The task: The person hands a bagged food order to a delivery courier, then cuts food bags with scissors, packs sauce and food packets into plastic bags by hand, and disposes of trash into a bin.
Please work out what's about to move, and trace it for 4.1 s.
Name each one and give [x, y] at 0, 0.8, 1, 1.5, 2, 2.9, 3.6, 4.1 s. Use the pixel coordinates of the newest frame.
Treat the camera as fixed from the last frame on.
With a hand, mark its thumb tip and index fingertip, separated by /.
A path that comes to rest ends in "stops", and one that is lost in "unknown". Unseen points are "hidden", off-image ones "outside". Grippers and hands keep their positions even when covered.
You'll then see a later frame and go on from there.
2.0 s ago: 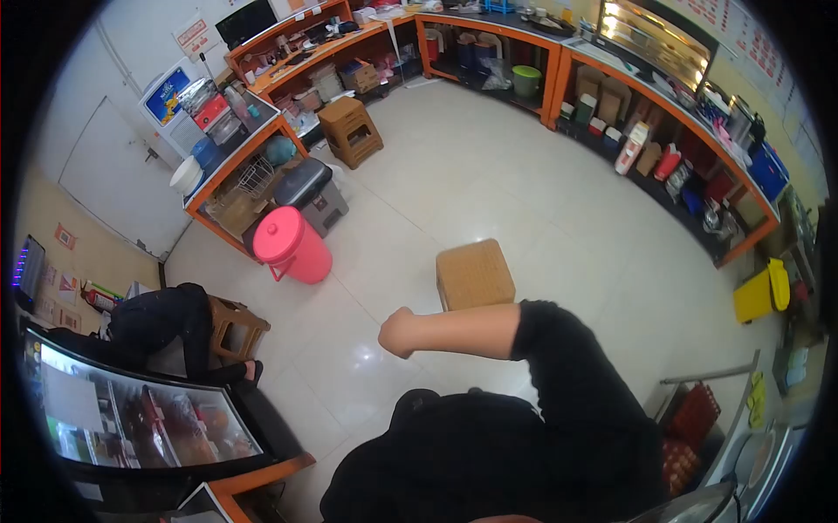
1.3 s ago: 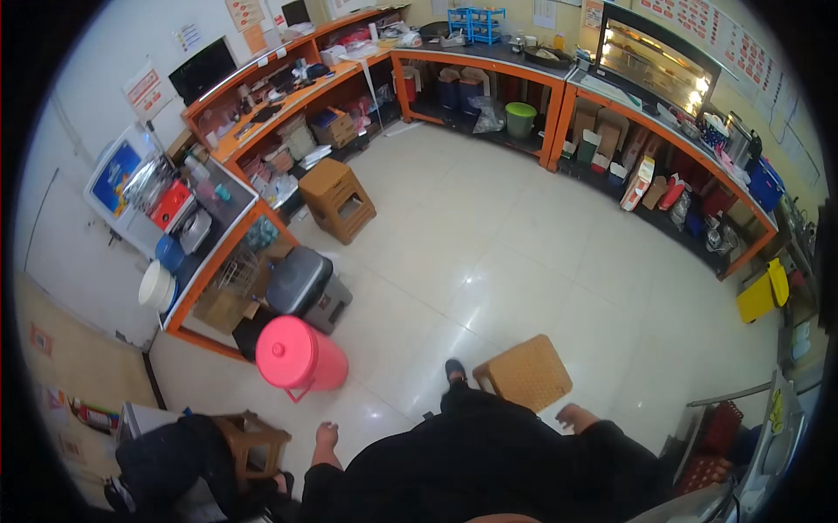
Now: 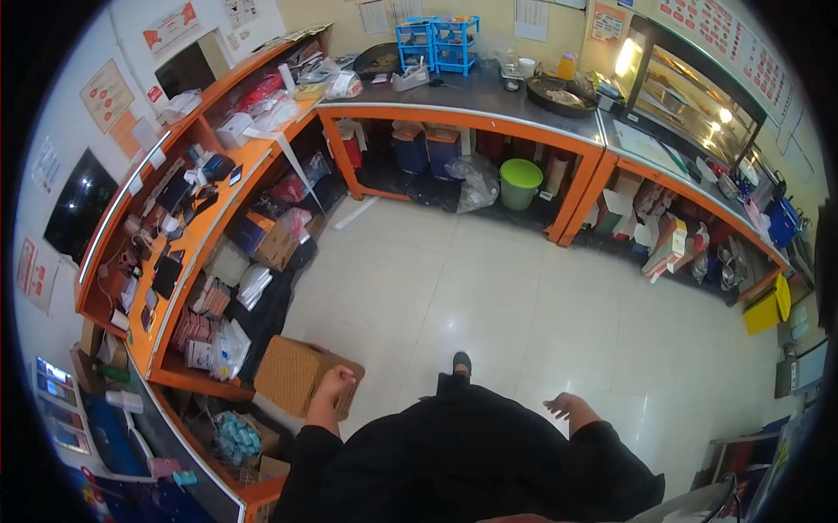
left hand: [354, 376]/[354, 379] [329, 253]/[326, 265] [340, 175]/[340, 183] [373, 129]/[372, 129] [375, 86]/[374, 86] [403, 48]/[405, 46] [410, 43]/[409, 43] [406, 46]/[400, 42]
right hand: [541, 407]/[547, 407] [445, 138]/[443, 139] [468, 101]/[467, 101] [462, 61]/[462, 60] [452, 71]/[452, 58] [456, 70]/[459, 59] [455, 67]/[457, 60] [444, 42]/[446, 44]

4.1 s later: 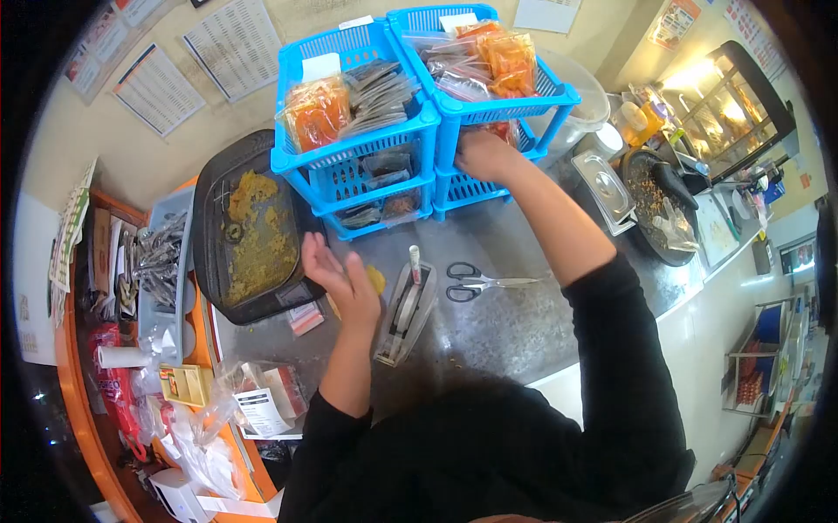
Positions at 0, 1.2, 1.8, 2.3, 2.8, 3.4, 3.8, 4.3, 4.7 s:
clear bag of brown sauce packets: hidden hidden hidden [669, 117] [669, 117] [669, 117] [661, 97] [657, 100] [679, 83]
left hand: [350, 255]/[309, 241] [338, 359]/[315, 344] [331, 361]/[310, 350] [392, 360]/[367, 343] [575, 318]/[562, 304] [605, 279]/[594, 267] [599, 266]/[588, 253] [591, 272]/[578, 260] [594, 289]/[584, 278]
right hand: [451, 153]/[447, 150] [462, 176]/[463, 171] [443, 158]/[447, 153] [538, 236]/[537, 224] [683, 154]/[679, 153] [644, 120]/[643, 110] [657, 104]/[656, 99] [656, 115]/[660, 107] [683, 93]/[680, 96]

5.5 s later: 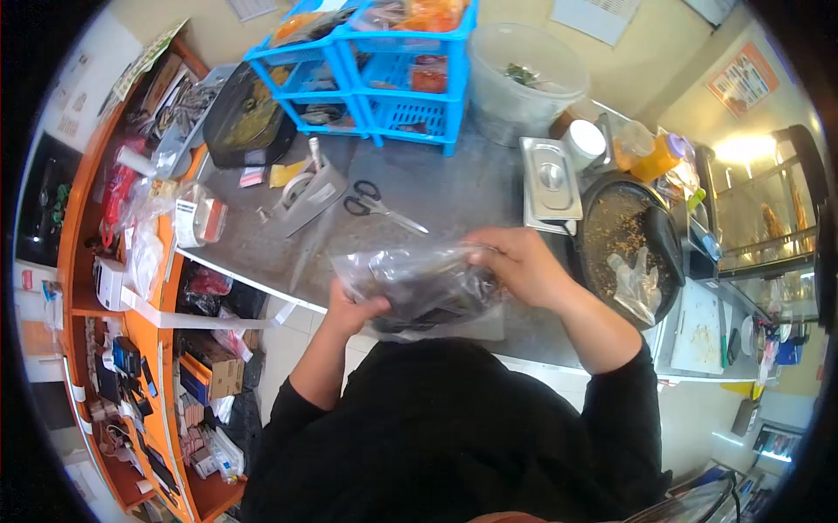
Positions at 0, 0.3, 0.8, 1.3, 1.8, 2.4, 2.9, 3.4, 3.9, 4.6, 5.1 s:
clear bag of brown sauce packets: [422, 285] [293, 283] [240, 285] [331, 251] stops
black-handled scissors: [380, 207] [368, 204] [380, 223] [437, 265] [438, 264] [438, 264] [438, 264] hidden hidden hidden hidden
bagged food order with red and cream box: [148, 203] [148, 203] [148, 203] [148, 203] [148, 203] [148, 203] [148, 203] [148, 203] [153, 214] [151, 222] [146, 227]
long white receipt strip: [196, 322] [196, 322] [196, 322] [196, 322] [196, 322] [196, 322] [190, 335] [195, 335] [223, 335] [201, 316] [199, 315]
left hand: [388, 299]/[377, 252] [272, 299]/[268, 290] [220, 303]/[218, 289] [339, 323]/[343, 285] [293, 379]/[293, 378] [256, 432]/[256, 431] [214, 388]/[217, 392] [143, 293]/[148, 302] [119, 223]/[119, 229] [124, 233]/[123, 232] [121, 230]/[119, 230]
right hand: [476, 255]/[462, 246] [364, 204]/[363, 192] [356, 228]/[354, 214] [426, 269]/[421, 262] [281, 317]/[273, 317] [171, 340]/[167, 341] [172, 284]/[173, 285] [173, 267]/[177, 266] [162, 271]/[167, 270] [165, 281]/[169, 280] [165, 283]/[170, 282]

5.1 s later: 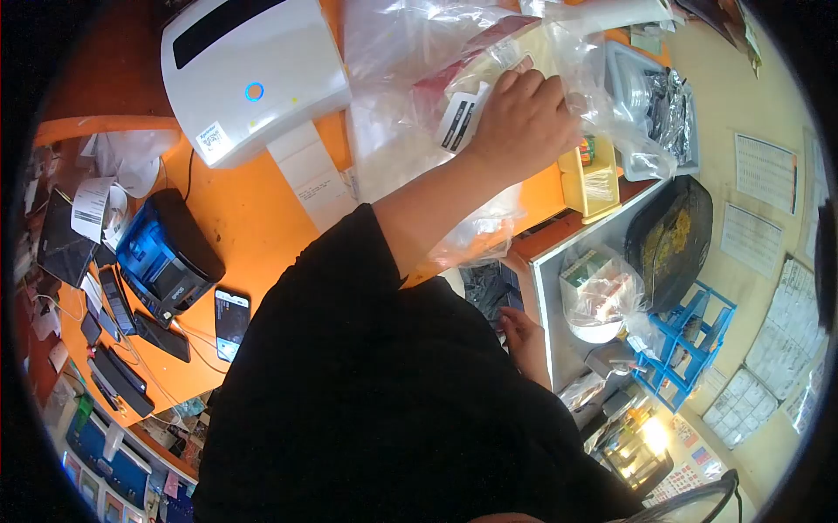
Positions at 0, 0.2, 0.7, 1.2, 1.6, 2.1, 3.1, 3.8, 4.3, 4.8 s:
bagged food order with large receipt: [602, 295] [602, 295] [602, 295] [606, 305] [596, 300] [616, 281] [596, 410] [566, 479] hidden hidden
bagged food order with red and cream box: [491, 85] [508, 103] [490, 148] [476, 159] stops
long white receipt strip: [318, 183] [316, 180] [318, 183] [316, 181] [315, 188] [322, 189] [375, 263] [373, 264] [371, 262] [340, 220]
left hand: [566, 136]/[557, 117] [568, 118]/[555, 97] [542, 198]/[513, 154] [615, 352]/[649, 324] [631, 333]/[634, 322] [677, 294]/[671, 280] unknown
right hand: [504, 321]/[501, 313] [506, 318]/[504, 310] [525, 314]/[524, 304] [539, 341]/[536, 335] [541, 355]/[538, 349] [549, 339]/[545, 332] [529, 327]/[527, 317] [531, 323]/[534, 315] [515, 321]/[520, 310] [504, 316]/[507, 304]

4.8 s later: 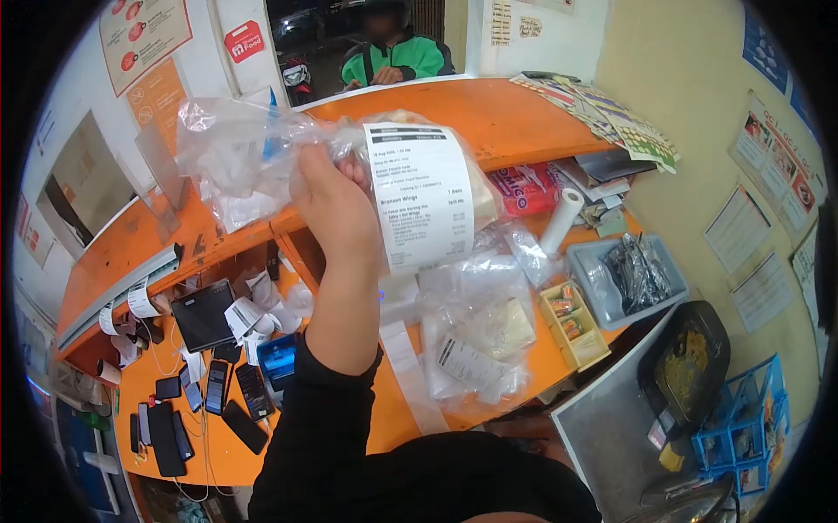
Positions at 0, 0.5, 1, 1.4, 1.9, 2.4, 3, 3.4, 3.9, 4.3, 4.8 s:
bagged food order with large receipt: [419, 190] [392, 106] [372, 105] [387, 109] stops
long white receipt strip: [412, 386] [412, 374] [421, 387] [476, 457] stops
left hand: [310, 140]/[333, 148] [329, 55]/[342, 61] [355, 90]/[339, 75] [469, 280]/[459, 257] outside outside/[639, 519] outside outside outside unknown
right hand: [531, 452]/[533, 445] [528, 456]/[531, 450] [521, 483]/[527, 476] outside outside outside outside unknown

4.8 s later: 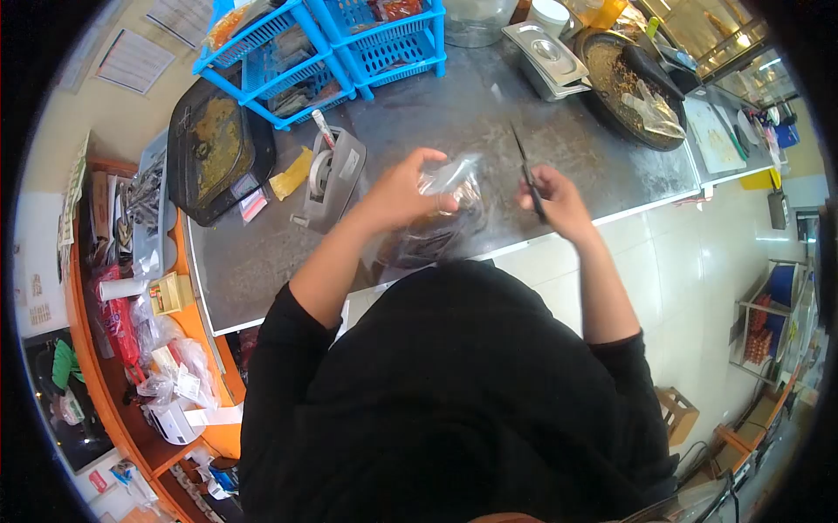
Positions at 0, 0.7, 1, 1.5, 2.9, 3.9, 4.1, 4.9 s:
clear bag of brown sauce packets: [443, 216] [456, 208] [462, 213] [461, 230] [426, 227] [392, 245] [407, 233] [352, 264]
black-handled scissors: [528, 177] [536, 207] [518, 205] [503, 217] [511, 196] stops
left hand: [453, 201]/[442, 177] [462, 198]/[458, 196] [471, 190]/[466, 187] [478, 203]/[475, 202] [343, 240]/[352, 242] [273, 262]/[293, 260] [292, 258]/[318, 257] [246, 314]/[260, 312]
right hand: [520, 201]/[524, 187] [562, 244]/[569, 191] [558, 229]/[568, 190] [527, 238]/[536, 198] [446, 178]/[447, 178] [417, 216]/[416, 204] [431, 205]/[438, 187] [379, 243]/[370, 224]

